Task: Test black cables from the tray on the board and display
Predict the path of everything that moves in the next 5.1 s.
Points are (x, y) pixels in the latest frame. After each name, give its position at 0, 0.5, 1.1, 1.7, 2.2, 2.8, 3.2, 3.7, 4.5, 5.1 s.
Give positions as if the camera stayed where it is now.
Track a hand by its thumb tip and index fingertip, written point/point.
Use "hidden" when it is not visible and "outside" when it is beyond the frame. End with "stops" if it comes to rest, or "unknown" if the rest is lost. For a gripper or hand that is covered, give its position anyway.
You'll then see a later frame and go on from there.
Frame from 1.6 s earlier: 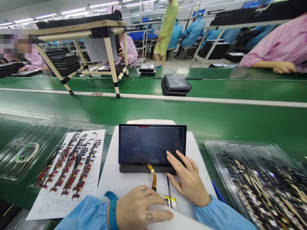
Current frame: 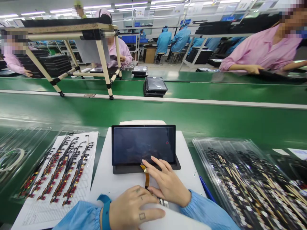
left hand: outside/(163, 213) outside/(164, 211) outside/(163, 212) outside/(162, 211) outside/(162, 210) outside/(162, 210) outside/(162, 210) outside/(162, 210) outside/(162, 210) outside/(161, 207)
right hand: (147, 184)/(145, 169) (163, 171)/(160, 155) (166, 168)/(164, 154) (169, 165)/(163, 156) (164, 171)/(156, 166) (157, 174)/(151, 166) (154, 177)/(148, 165) (164, 174)/(159, 166) (173, 169)/(167, 160) (174, 171)/(166, 166)

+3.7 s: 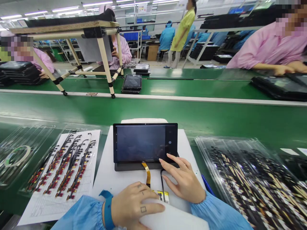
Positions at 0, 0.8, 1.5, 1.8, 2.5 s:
white foam block: (173, 216) (171, 217) (172, 217) (171, 218) (169, 224)
left hand: outside/(163, 207) outside/(163, 207) outside/(163, 204) outside/(163, 204) outside/(156, 207)
right hand: (166, 172)/(160, 164) (174, 168)/(169, 159) (175, 169)/(167, 164) (178, 167)/(170, 161) (182, 197)/(169, 180)

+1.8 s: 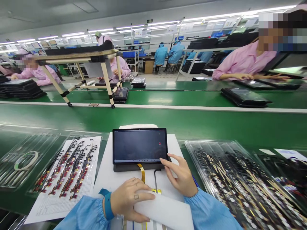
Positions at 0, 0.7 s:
left hand: (151, 223)/(155, 197) (148, 224)/(149, 198)
right hand: (168, 165)/(161, 160) (169, 188)/(158, 174)

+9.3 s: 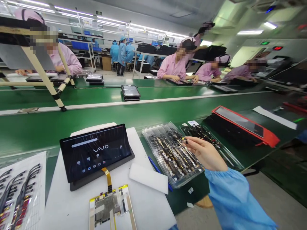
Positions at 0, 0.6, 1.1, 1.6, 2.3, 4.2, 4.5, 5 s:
white foam block: (149, 178) (149, 178) (149, 178) (149, 178) (149, 178) (133, 209) (133, 207) (131, 207)
black flex cable: (179, 136) (133, 172) (127, 180) (126, 181) (123, 182) (120, 178) stops
right hand: (187, 140)/(185, 139) (140, 183)/(138, 181) (132, 201)/(127, 200) (132, 203)/(126, 202) (131, 202)/(125, 203) (149, 182)/(144, 163) (146, 167)/(142, 151) (127, 149)/(127, 138)

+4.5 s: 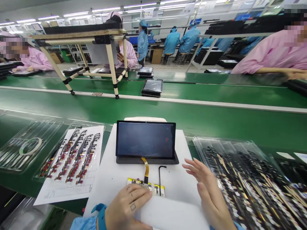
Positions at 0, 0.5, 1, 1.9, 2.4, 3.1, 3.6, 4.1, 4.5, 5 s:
white foam block: (172, 214) (170, 213) (168, 207) (171, 212) (172, 212) (171, 211) (167, 209) (166, 212) (165, 216) (163, 216)
left hand: outside/(154, 192) (143, 226)/(151, 193) (143, 220)/(149, 193) (143, 217)/(154, 192) (143, 210)/(154, 191) (144, 212)/(154, 192) (144, 211)/(153, 194) (146, 206)/(153, 197) (147, 210)/(155, 201) (148, 208)/(155, 201)
right hand: (198, 183)/(195, 161) (173, 151)/(175, 139) (171, 144)/(172, 132) (169, 166)/(166, 168) (168, 167)/(166, 166) (175, 171)/(169, 172) (176, 174)/(168, 172) (176, 173)/(169, 172) (178, 177)/(171, 176) (178, 176)/(171, 175)

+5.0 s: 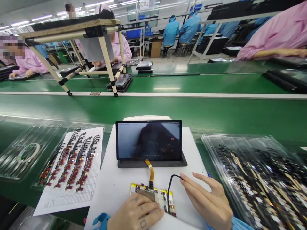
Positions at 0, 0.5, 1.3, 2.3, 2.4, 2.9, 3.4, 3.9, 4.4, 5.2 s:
white foam block: (172, 224) (172, 227) (161, 223) (161, 223) (161, 223) (161, 223) (161, 223) outside (170, 229) (171, 218)
left hand: (155, 221)/(163, 212) (157, 225)/(165, 214) (137, 192)/(135, 162) (121, 147)/(117, 134) (121, 146)/(117, 135) (120, 146)/(116, 134) (121, 146)/(116, 135) (163, 227)/(173, 214) outside/(167, 224) (141, 166)/(142, 151)
right hand: (188, 181)/(180, 181) (189, 182)/(181, 180) (189, 181)/(181, 181) (196, 189)/(183, 183) (197, 190)/(183, 183) (199, 191)/(184, 184) (194, 187)/(183, 179) (189, 179)/(181, 179) stops

